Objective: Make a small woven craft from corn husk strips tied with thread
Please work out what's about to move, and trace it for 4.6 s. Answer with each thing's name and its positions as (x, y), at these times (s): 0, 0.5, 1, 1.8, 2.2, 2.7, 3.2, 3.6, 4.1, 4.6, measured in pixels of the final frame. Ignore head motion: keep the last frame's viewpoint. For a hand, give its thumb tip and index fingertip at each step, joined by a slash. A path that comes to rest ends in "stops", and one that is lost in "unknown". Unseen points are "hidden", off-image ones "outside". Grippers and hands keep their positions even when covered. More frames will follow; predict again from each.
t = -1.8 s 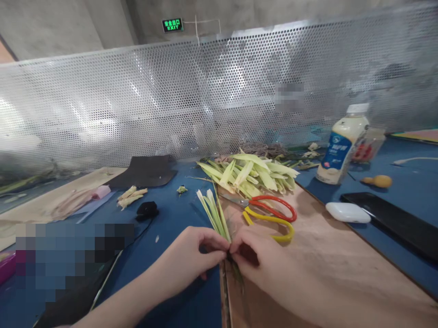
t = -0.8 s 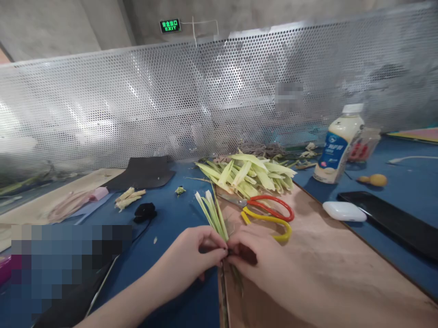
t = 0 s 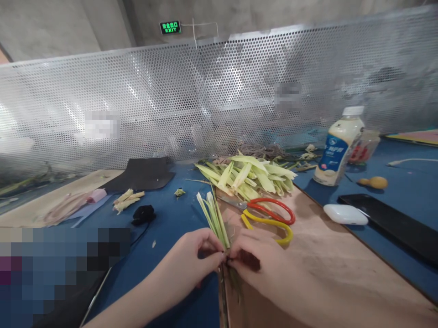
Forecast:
piece of black thread: (227, 258) (229, 251) (228, 246) (227, 248) (228, 250) (228, 249) (227, 248) stops
left hand: (225, 256)/(222, 257) (223, 252)/(228, 255) (227, 251)/(231, 253) (223, 254)/(225, 258) (224, 255)/(225, 258) (225, 255)/(226, 260) (219, 252)/(226, 259) (216, 245)/(222, 251) (207, 246)/(210, 253) (203, 251)/(203, 257)
right hand: (240, 261)/(238, 266) (239, 258)/(240, 261) (234, 248)/(235, 253) (234, 247)/(234, 251) (233, 251)/(234, 253) (234, 252)/(234, 255) (234, 249)/(236, 255) (238, 248)/(239, 256) (242, 246)/(239, 252) (246, 252)/(246, 254)

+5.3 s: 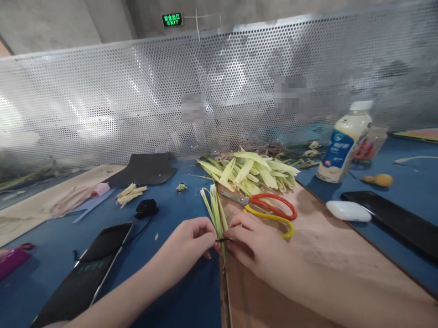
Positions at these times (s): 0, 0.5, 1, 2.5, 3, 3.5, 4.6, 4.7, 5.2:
piece of black thread: (222, 240) (221, 242) (231, 244) (231, 248) stops
left hand: (214, 241)/(217, 246) (212, 245)/(216, 248) (230, 244)/(222, 263) (230, 245)/(227, 247) (216, 257)/(228, 248) (228, 249)/(228, 246) (228, 245)/(224, 249) (228, 245)/(224, 249) (228, 244)/(222, 244)
right hand: (234, 244)/(227, 245) (231, 242)/(228, 246) (236, 244)/(238, 252) (242, 254)/(236, 255) (241, 255)/(233, 247) (236, 254)/(232, 246) (239, 250)/(235, 254) (239, 249)/(234, 254) (238, 252)/(236, 249)

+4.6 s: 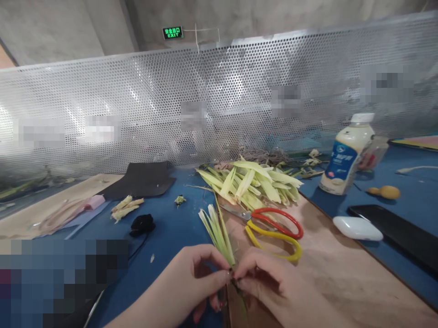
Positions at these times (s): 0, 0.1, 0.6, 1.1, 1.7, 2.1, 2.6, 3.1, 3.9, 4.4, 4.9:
piece of black thread: (232, 276) (233, 276) (233, 277) (235, 277) (235, 275) (233, 274) (232, 276) (232, 278) (233, 283) (236, 290) (233, 281)
left hand: (231, 273)/(226, 276) (231, 272)/(227, 275) (231, 272)/(224, 270) (234, 273)/(228, 271) (233, 273)/(226, 271) (231, 270)/(224, 269) (234, 271)/(226, 270) (238, 273)/(230, 274) (236, 278)/(234, 279) (243, 289)/(238, 292) (234, 280)/(232, 278)
right hand: (244, 278)/(239, 285) (243, 277)/(238, 284) (242, 280)/(240, 278) (243, 277)/(240, 279) (244, 270)/(241, 278) (243, 270)/(233, 277) (240, 271)/(239, 279) (235, 276)/(244, 285) (232, 272)/(231, 277) (228, 279)/(229, 284) (244, 263)/(235, 263)

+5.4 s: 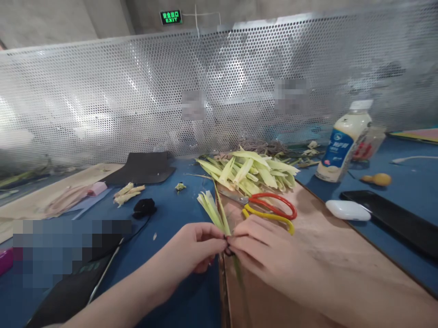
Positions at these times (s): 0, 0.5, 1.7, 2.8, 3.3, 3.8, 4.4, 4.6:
piece of black thread: (228, 246) (230, 247) (229, 237) (229, 238) (230, 241) (232, 242) (231, 246) (231, 246)
left hand: (230, 243)/(226, 246) (231, 241)/(226, 247) (226, 232)/(227, 241) (226, 240)/(228, 242) (228, 244)/(227, 246) (225, 245)/(227, 250) stops
right hand: (237, 247)/(234, 251) (239, 244)/(238, 252) (243, 240)/(240, 248) (239, 238)/(237, 243) (238, 241)/(240, 247) (237, 241)/(238, 247) (237, 246)/(237, 250) (237, 247)/(237, 251)

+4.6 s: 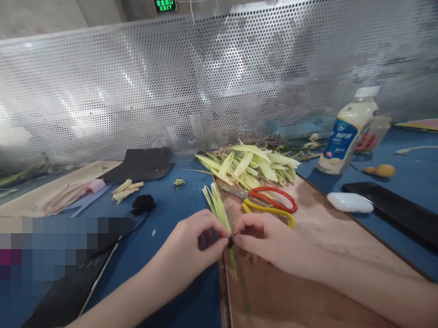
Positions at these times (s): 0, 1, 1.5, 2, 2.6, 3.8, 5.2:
left hand: (223, 241)/(228, 245) (223, 241)/(231, 245) (221, 244)/(232, 245) (222, 240)/(231, 244) (219, 234)/(225, 239) (215, 227)/(215, 230) (233, 246)/(225, 263)
right hand: (236, 241)/(236, 246) (236, 242)/(235, 247) (241, 245)/(235, 247) (236, 239)/(237, 244) (236, 235)/(245, 239) (241, 229)/(246, 237) (235, 237)/(240, 251)

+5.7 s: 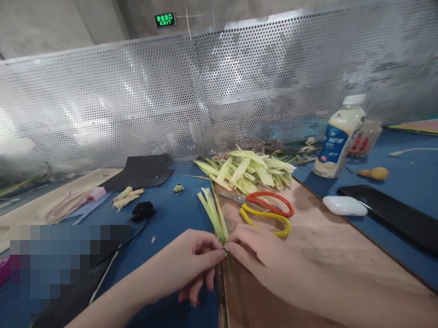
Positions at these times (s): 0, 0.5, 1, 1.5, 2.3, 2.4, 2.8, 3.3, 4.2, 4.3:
piece of black thread: (224, 249) (227, 249) (227, 249) (229, 241) (226, 249) (226, 249) (227, 249) (228, 254) (228, 261) (228, 264)
left hand: (228, 251)/(221, 268) (228, 252)/(219, 269) (226, 252)/(216, 268) (225, 245)/(219, 259) (223, 244)/(221, 249) (224, 245)/(224, 250) (223, 245)/(222, 248) (225, 251)/(221, 248) (227, 255)/(228, 251) (229, 258)/(230, 253)
right hand: (230, 244)/(235, 256) (231, 239)/(240, 258) (234, 240)/(245, 257) (238, 233)/(243, 246) (234, 248)/(235, 253) (233, 249)/(236, 253) (233, 244)/(226, 248) (227, 243)/(225, 248) (230, 247)/(247, 257) (231, 247)/(247, 257)

